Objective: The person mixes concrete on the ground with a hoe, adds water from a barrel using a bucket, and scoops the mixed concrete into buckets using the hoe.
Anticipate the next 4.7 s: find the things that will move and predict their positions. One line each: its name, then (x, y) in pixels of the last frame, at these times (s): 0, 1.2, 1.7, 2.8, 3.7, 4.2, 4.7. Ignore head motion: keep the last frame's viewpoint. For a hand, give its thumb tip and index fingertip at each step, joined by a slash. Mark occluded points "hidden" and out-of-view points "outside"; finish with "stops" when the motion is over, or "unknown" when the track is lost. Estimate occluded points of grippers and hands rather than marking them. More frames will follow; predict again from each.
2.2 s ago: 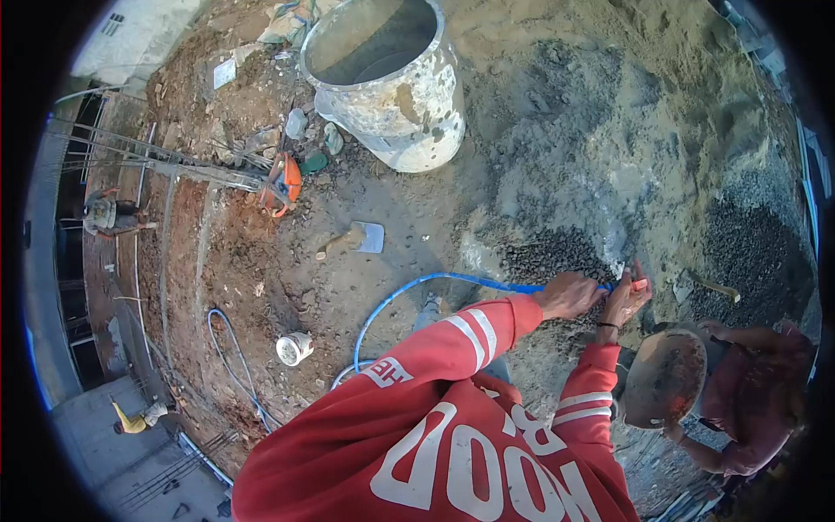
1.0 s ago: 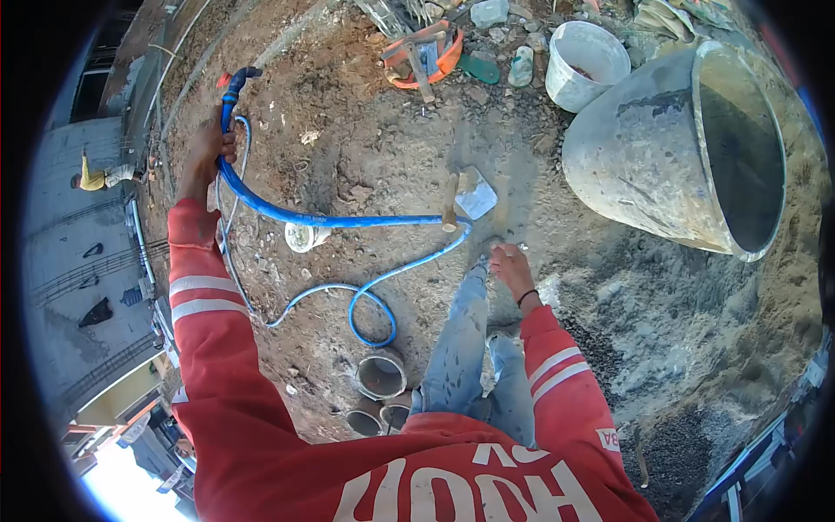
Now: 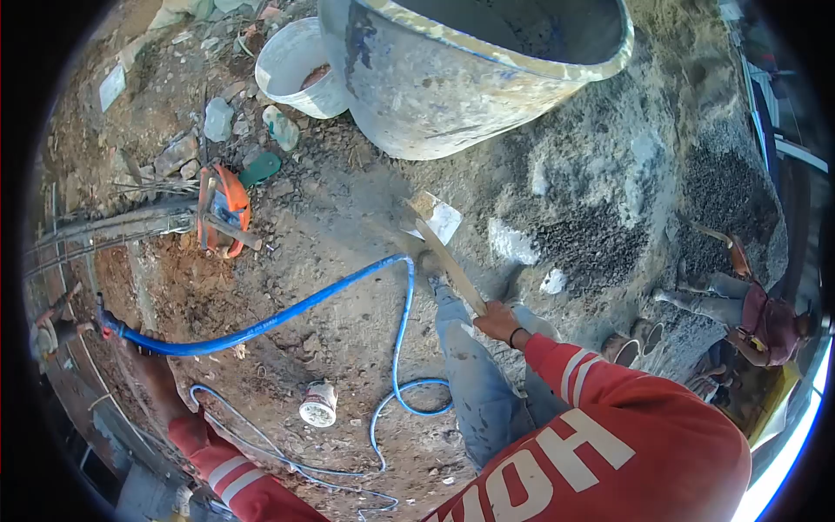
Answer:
blue water hose with tap: (342, 283) (513, 299) stops
wooden-handled hoe: (444, 256) (607, 161) (544, 209) (563, 187) (590, 209) (570, 241) (623, 213)
left hand: (128, 334)/(137, 321) (684, 182)/(682, 180) (584, 221)/(579, 220) (636, 214)/(634, 213) (636, 230)/(633, 227) (616, 264)/(612, 261) (672, 245)/(671, 244)
right hand: (475, 316)/(485, 307) (652, 262)/(654, 261) (573, 258)/(569, 262) (581, 258)/(580, 258) (604, 262)/(602, 261) (583, 310)/(581, 312) (632, 291)/(632, 290)

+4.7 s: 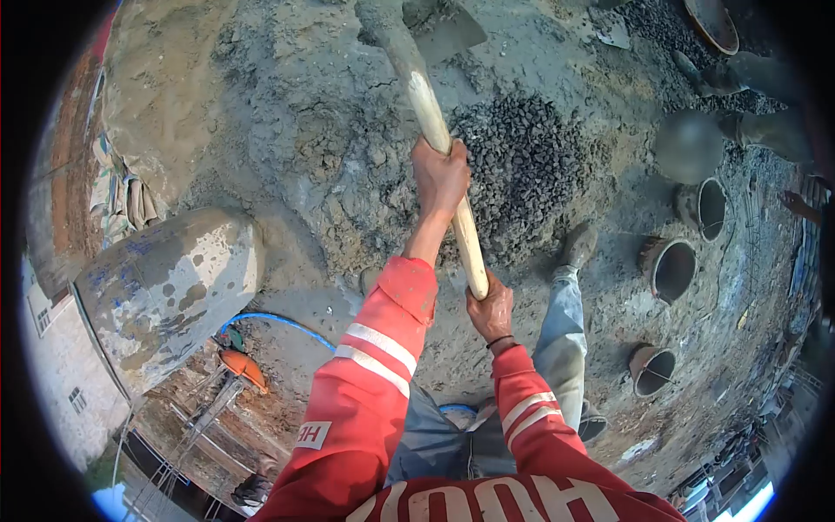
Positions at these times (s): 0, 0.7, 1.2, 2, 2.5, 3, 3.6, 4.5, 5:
wooden-handled hoe: (436, 130) (494, 201) (507, 267) (533, 237) (557, 162) (517, 234) (532, 254) (526, 249) (425, 239)
left hand: (462, 139)/(454, 143) (535, 200)/(527, 204) (528, 275)/(525, 280) (547, 229)/(545, 234) (572, 165)/(559, 164) (545, 242)/(534, 243) (550, 257)/(545, 259) (549, 253)/(544, 258) (414, 221)/(418, 226)
right hand: (470, 285)/(477, 276) (580, 314)/(580, 303) (572, 374)/(575, 366) (627, 303)/(624, 295) (587, 283)/(586, 283) (586, 343)/(587, 337) (601, 353)/(603, 347) (604, 347)/(608, 342) (511, 283)/(504, 275)

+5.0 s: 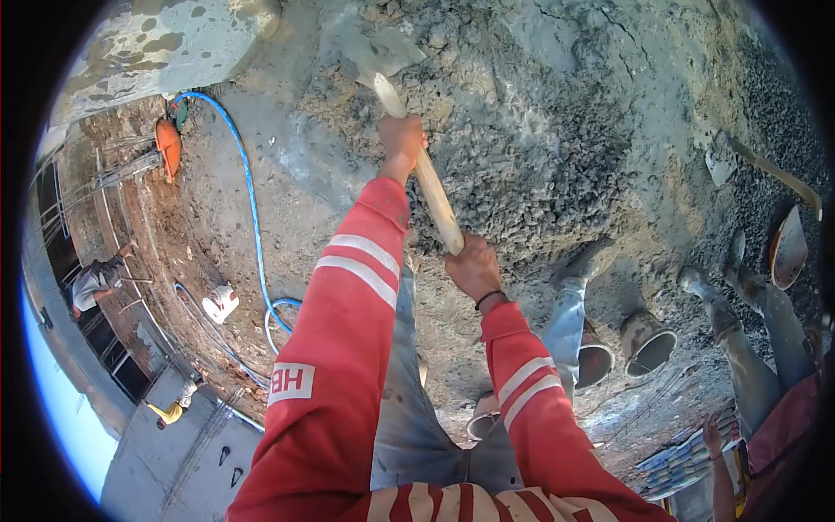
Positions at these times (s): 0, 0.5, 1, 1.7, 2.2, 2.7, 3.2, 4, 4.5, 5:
wooden-handled hoe: (410, 137) (485, 260) (400, 196) (557, 278) (581, 263) (541, 235) (553, 293) (489, 202) (470, 209) (552, 341)
left hand: (415, 113)/(414, 120) (513, 264)/(504, 267) (395, 165)/(398, 170) (594, 271)/(592, 274) (411, 360)/(406, 331) (453, 266)/(443, 255) (406, 327)/(399, 317) (334, 233)/(328, 224) (349, 234)/(339, 223) (431, 298)/(429, 285)
right hand: (452, 252)/(452, 238) (539, 384)/(545, 374) (470, 278)/(476, 265) (621, 356)/(630, 334) (525, 264)/(525, 269) (522, 222)/(513, 225) (513, 299)/(519, 299) (434, 191)/(441, 195) (435, 199)/(437, 199) (549, 321)/(542, 323)

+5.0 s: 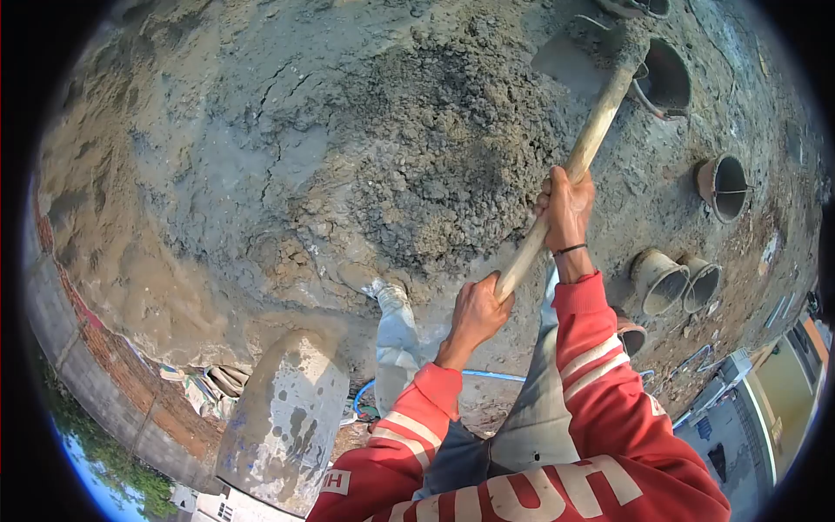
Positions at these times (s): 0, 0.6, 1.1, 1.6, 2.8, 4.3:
wooden-handled hoe: (578, 163) (426, 250) (482, 181) (363, 241) (362, 176) (481, 228)
left hand: (503, 294)/(493, 291) (370, 372)/(360, 366) (483, 289)/(473, 293) (357, 220)/(358, 230) (388, 163)/(376, 164) (490, 228)/(485, 230)
right hand: (545, 172)/(550, 178) (391, 279)/(402, 277) (471, 193)/(477, 194) (404, 309)/(418, 285) (468, 277)/(480, 274) (493, 354)/(499, 354)

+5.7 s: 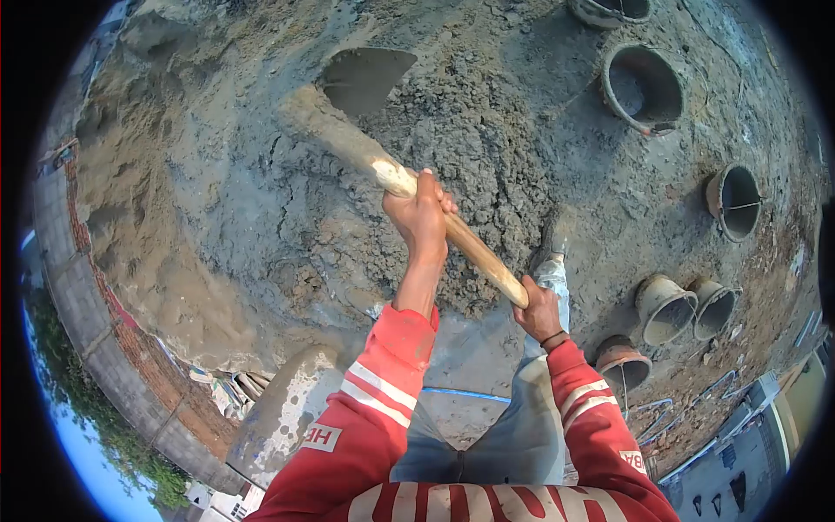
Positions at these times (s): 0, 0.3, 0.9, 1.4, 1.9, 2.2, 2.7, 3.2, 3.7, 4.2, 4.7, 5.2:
wooden-handled hoe: (407, 187) (458, 214) (412, 169) (430, 294) (353, 317) (363, 301) (368, 264) (417, 286) (433, 174) (425, 271) (380, 314) (431, 302)
left hand: (432, 167)/(428, 176) (463, 197)/(461, 200) (412, 139)/(412, 145) (446, 265)/(446, 270) (341, 298)/(340, 303) (359, 275)/(360, 279) (360, 243)/(357, 247) (426, 276)/(424, 278) (439, 148)/(434, 153) (442, 245)/(442, 251) (353, 284)/(350, 292) (437, 278)/(437, 281)
right hand: (516, 297)/(521, 284) (458, 327)/(467, 321) (435, 280)/(446, 270) (428, 383)/(443, 381) (485, 365)/(484, 354) (428, 358)/(429, 345) (470, 330)/(469, 316) (460, 389)/(467, 377) (447, 280)/(459, 265) (420, 365)/(434, 362) (516, 342)/(516, 334) (470, 395)/(478, 381)

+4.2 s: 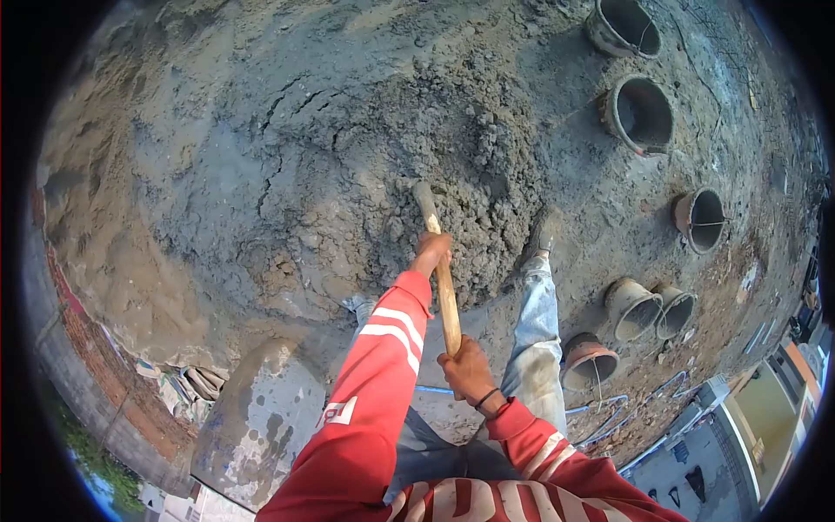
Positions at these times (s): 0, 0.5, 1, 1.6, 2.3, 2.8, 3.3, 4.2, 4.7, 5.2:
wooden-handled hoe: (440, 258) (402, 301) (434, 292) (430, 187) (456, 320) (374, 247) (499, 211) (447, 255) (478, 120) (439, 262)
left hand: (448, 234)/(447, 240) (389, 265)/(382, 275) (436, 268)/(436, 272) (434, 161)/(428, 165) (446, 286)/(442, 291) (377, 224)/(375, 227) (516, 190)/(510, 191) (460, 247)/(456, 246) (484, 91)/(477, 95) (452, 257)/(443, 253)
right hand: (446, 356)/(457, 353) (529, 331)/(530, 323) (481, 386)/(487, 372) (444, 299)/(454, 285) (564, 387)/(565, 374) (438, 345)/(441, 332) (500, 345)/(504, 333) (450, 386)/(459, 375) (468, 223)/(476, 212) (440, 392)/(446, 381)

